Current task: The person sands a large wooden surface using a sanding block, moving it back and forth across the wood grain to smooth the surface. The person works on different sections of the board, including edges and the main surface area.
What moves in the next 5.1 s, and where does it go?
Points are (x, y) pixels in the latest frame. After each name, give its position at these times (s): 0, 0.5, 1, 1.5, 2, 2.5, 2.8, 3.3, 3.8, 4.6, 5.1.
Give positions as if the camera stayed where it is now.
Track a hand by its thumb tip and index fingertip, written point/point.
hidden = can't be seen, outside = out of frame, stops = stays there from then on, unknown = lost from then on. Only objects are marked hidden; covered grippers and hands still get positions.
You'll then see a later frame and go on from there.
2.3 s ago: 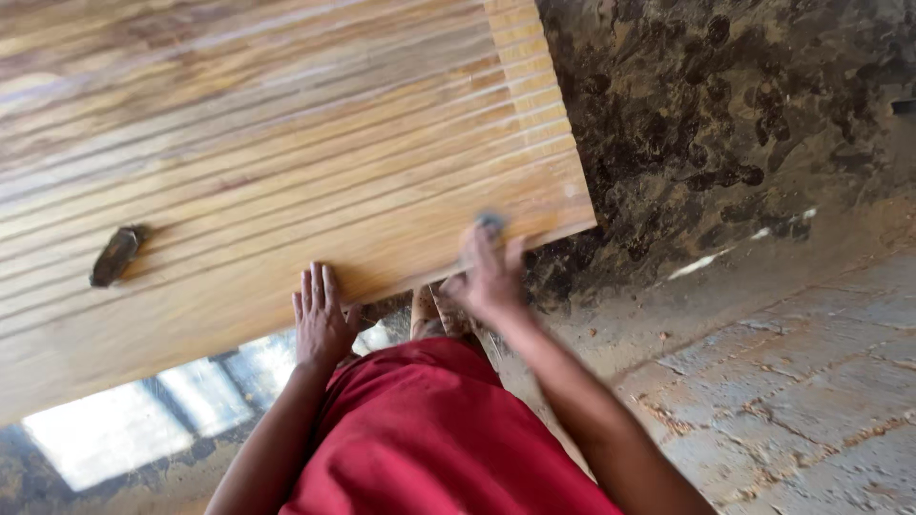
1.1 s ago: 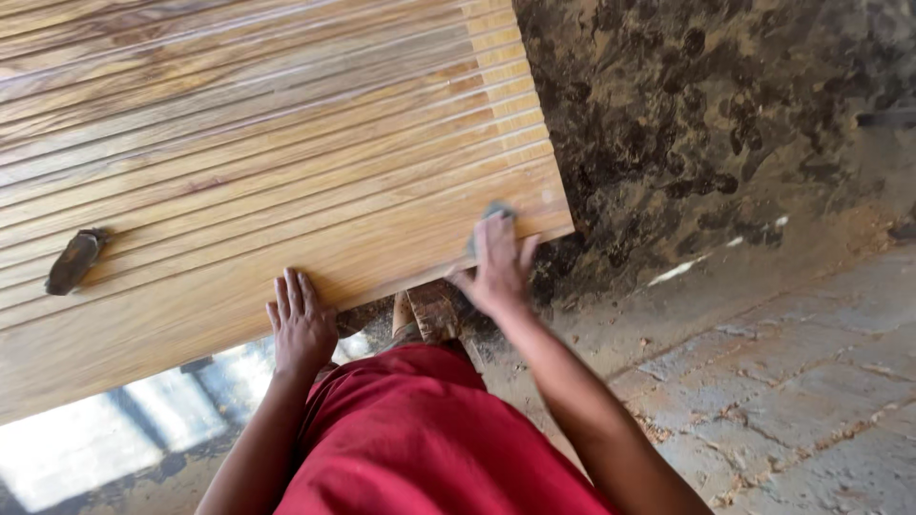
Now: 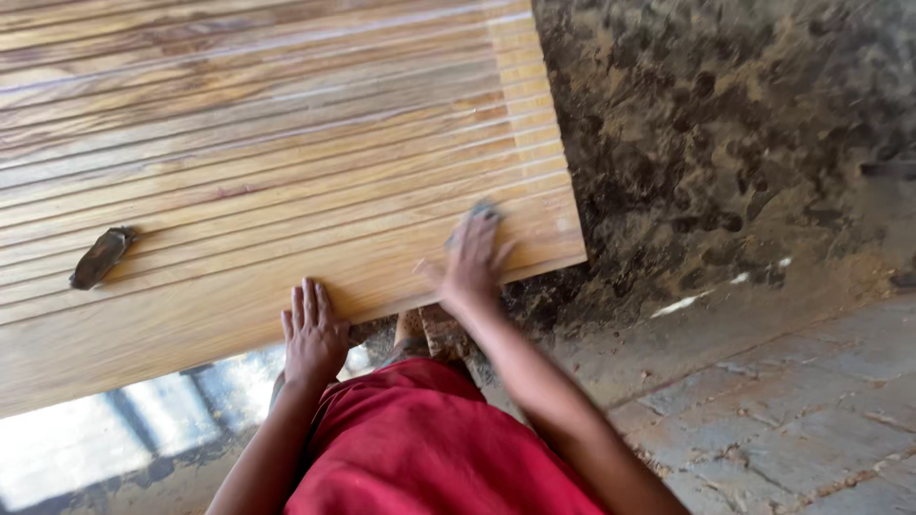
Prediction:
flat gray-green sanding pad: (477, 225) (459, 216) (509, 182) (534, 173) (469, 189) (422, 219) (513, 161) (501, 158) (428, 161) (442, 147) (479, 132)
left hand: (343, 317)/(316, 280) (343, 318)/(315, 280) (343, 321)/(315, 283) (347, 319)/(316, 283) (348, 318)/(313, 281) (345, 319)/(313, 282) (342, 320)/(312, 281) (341, 320)/(310, 280) (337, 312)/(308, 274) (323, 308)/(304, 261) (331, 299)/(304, 256)
right hand: (428, 261)/(478, 213) (426, 242)/(475, 196) (443, 220)/(501, 181) (459, 196)/(524, 166) (420, 226)/(473, 182) (384, 262)/(421, 206) (442, 198)/(491, 161) (430, 188)/(489, 151) (369, 201)/(425, 150) (389, 175)/(441, 138) (416, 166)/(471, 127)

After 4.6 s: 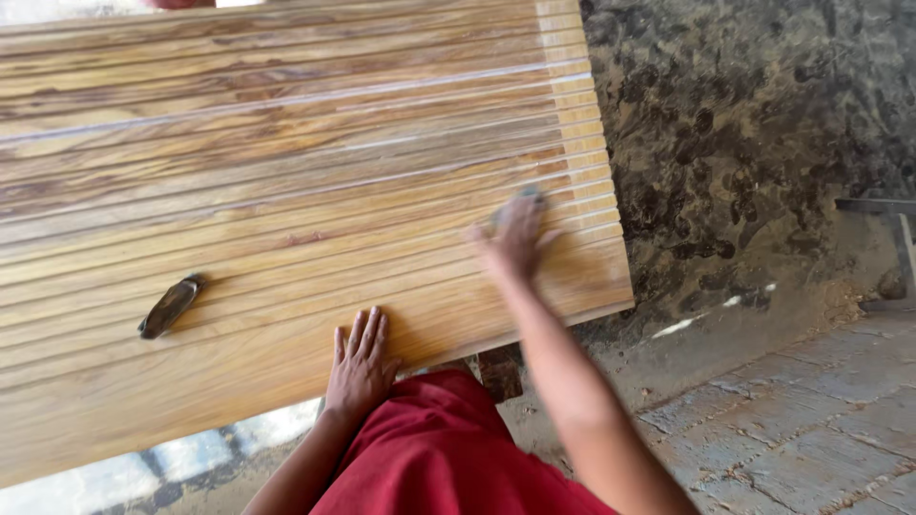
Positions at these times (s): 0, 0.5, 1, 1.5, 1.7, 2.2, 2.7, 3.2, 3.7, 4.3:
flat gray-green sanding pad: (522, 206) (560, 192) (609, 177) (608, 198) (502, 268) (515, 292) (482, 289) (356, 341) (166, 424) (130, 474)
left hand: (400, 363)/(382, 316) (408, 353)/(382, 311) (413, 354)/(387, 312) (417, 351)/(391, 310) (419, 350)/(391, 308) (418, 350)/(387, 312) (392, 357)/(361, 320) (265, 419)/(225, 394) (160, 498)/(115, 486) outside
right hand: (470, 232)/(520, 197) (496, 223)/(550, 187) (539, 196)/(600, 170) (537, 211)/(599, 185) (471, 296)/(517, 245) (479, 335)/(520, 280) (450, 340)/(483, 282) (349, 404)/(346, 341) (199, 490)/(173, 427) outside/(135, 484)

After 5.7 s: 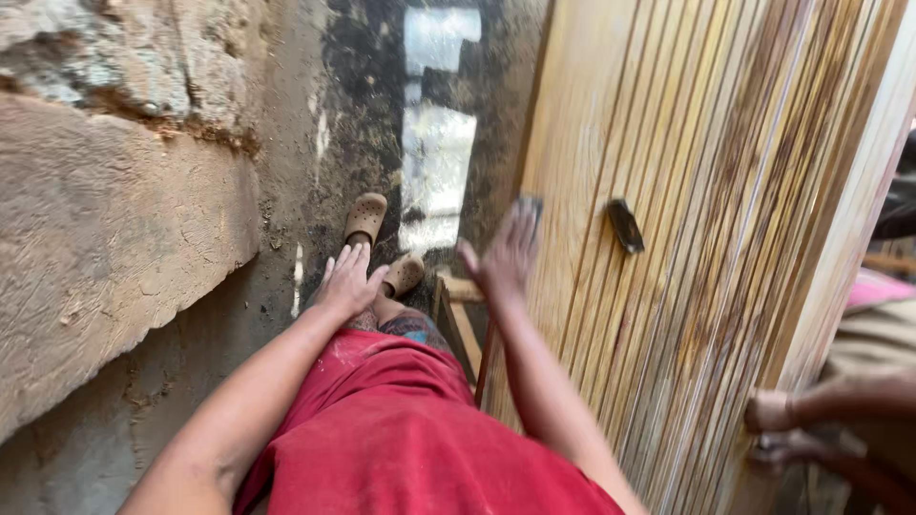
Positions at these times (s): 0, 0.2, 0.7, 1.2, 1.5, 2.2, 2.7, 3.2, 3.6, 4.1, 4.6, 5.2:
flat gray-green sanding pad: (525, 220) (510, 229) (546, 138) (523, 126) (510, 274) (550, 272) (573, 351) (578, 363) (576, 311) (557, 246) (572, 224) (580, 249)
left hand: (386, 262)/(362, 237) (388, 252)/(365, 226) (394, 228)/(378, 203) (414, 212)/(403, 186) (477, 271)/(488, 227) (547, 317)/(572, 276) (549, 288)/(569, 246) (557, 267)/(575, 227) (554, 255)/(573, 215) (510, 217)/(497, 174) (482, 202)/(461, 163) (476, 204)/(456, 167)
right hand: (459, 240)/(519, 206) (452, 254)/(509, 217) (471, 182)/(540, 145) (458, 167)/(519, 129) (462, 270)/(511, 242) (509, 275)/(545, 259) (513, 352)/(572, 340) (525, 357)/(577, 342) (525, 316)/(573, 301) (503, 270)/(556, 241) (508, 250)/(564, 221) (519, 255)/(583, 232)

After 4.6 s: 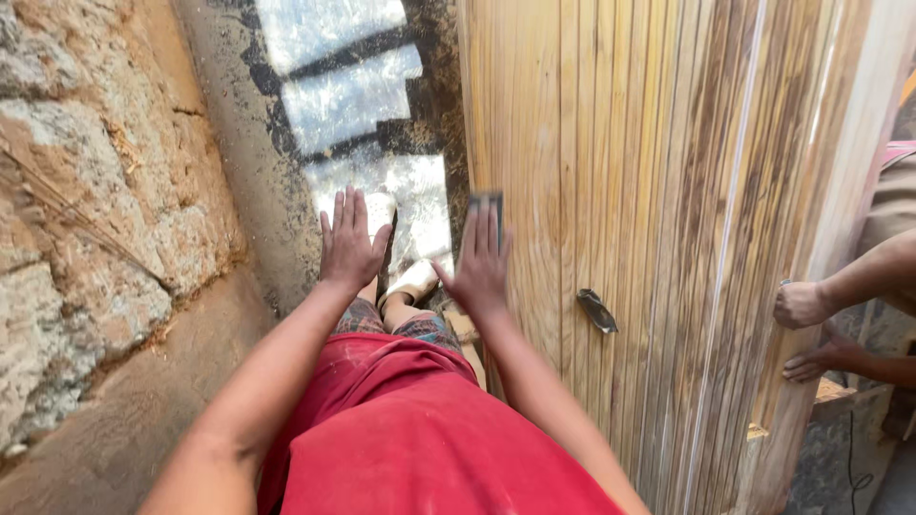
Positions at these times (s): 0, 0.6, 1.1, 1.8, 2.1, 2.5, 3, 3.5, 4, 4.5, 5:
flat gray-green sanding pad: (487, 219) (500, 244) (497, 205) (462, 206) (433, 105) (453, 145) (465, 152) (463, 127) (495, 109) (500, 139) (503, 146)
left hand: (387, 224)/(353, 189) (383, 227)/(352, 193) (390, 224)/(360, 193) (401, 197)/(378, 158) (398, 187)/(372, 151) (403, 187)/(371, 151) (385, 174)/(353, 147) (390, 174)/(361, 151) (395, 161)/(368, 140) (396, 173)/(382, 156) (389, 172)/(374, 154)
right hand: (430, 265)/(477, 218) (442, 268)/(497, 226) (435, 242)/(494, 195) (404, 239)/(454, 190) (389, 159)/(431, 113) (405, 188)/(448, 138) (414, 196)/(456, 150) (409, 172)/(458, 115) (427, 153)/(484, 90) (433, 165)/(493, 112) (439, 173)/(495, 119)

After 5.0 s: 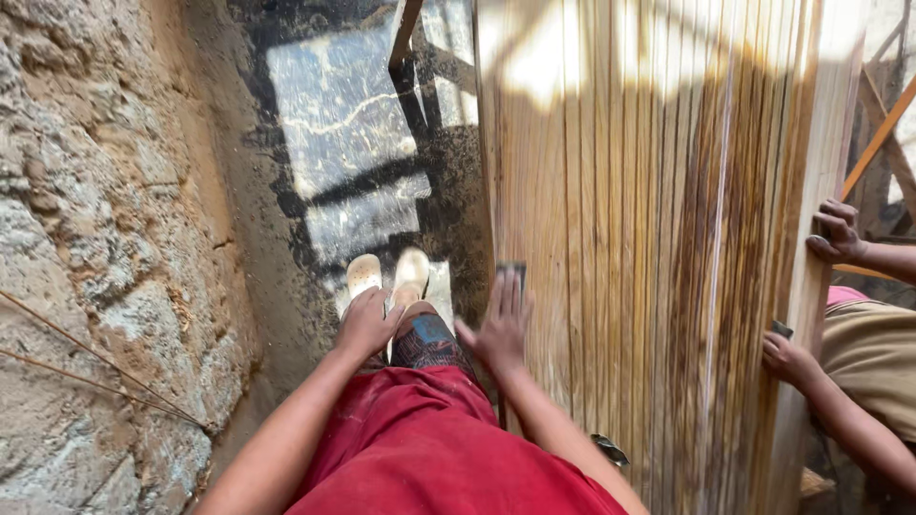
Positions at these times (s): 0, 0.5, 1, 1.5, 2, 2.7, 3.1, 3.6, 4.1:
flat gray-green sanding pad: (510, 283) (497, 294) (503, 340) (508, 355) (541, 397) (531, 363) (524, 474) outside outside
left hand: (400, 302)/(385, 282) (443, 296)/(435, 263) (450, 282)/(441, 241) (466, 294)/(470, 253) (480, 324)/(495, 284) (490, 341)/(508, 306) (473, 371)/(499, 339) (505, 437)/(543, 417) outside
right hand: (449, 307)/(501, 260) (445, 324)/(491, 281) (443, 351)/(494, 314) (448, 371)/(497, 342) (488, 377)/(542, 373) (490, 350)/(541, 368) (495, 419)/(528, 462) (520, 477)/(548, 514) outside

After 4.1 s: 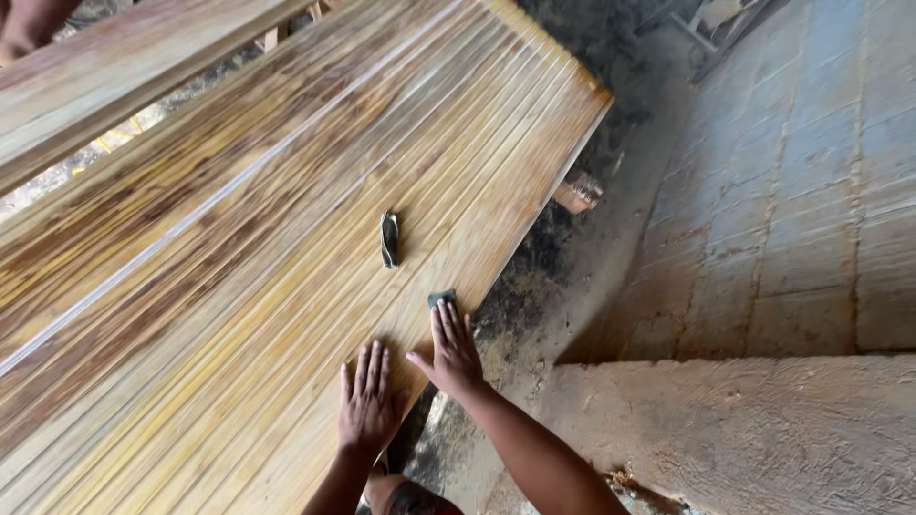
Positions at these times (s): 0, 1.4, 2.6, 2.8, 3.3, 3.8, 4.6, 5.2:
flat gray-green sanding pad: (444, 309) outside (333, 463) outside outside outside outside (347, 346)
left hand: (407, 387)/(382, 347) outside outside outside outside outside outside outside
right hand: (411, 351)/(442, 301) outside outside/(314, 481) outside outside outside outside (321, 398)/(336, 339)

